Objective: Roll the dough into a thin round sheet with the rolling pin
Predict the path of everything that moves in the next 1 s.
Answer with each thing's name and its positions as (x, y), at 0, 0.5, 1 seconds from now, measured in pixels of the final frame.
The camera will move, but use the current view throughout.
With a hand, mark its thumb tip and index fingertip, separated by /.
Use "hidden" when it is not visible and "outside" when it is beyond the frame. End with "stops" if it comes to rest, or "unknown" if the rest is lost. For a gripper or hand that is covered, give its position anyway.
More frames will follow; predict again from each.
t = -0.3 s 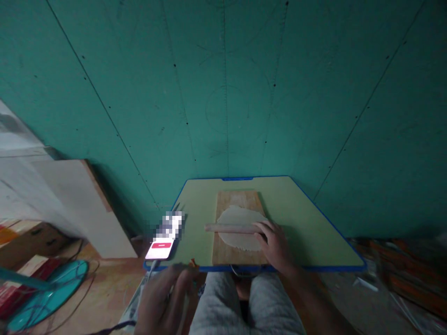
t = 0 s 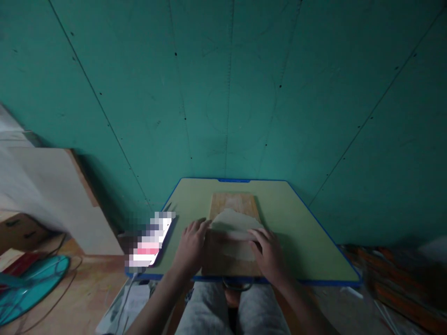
left hand: (209, 231)/(213, 224) (198, 224)/(204, 225) (212, 231)/(214, 235)

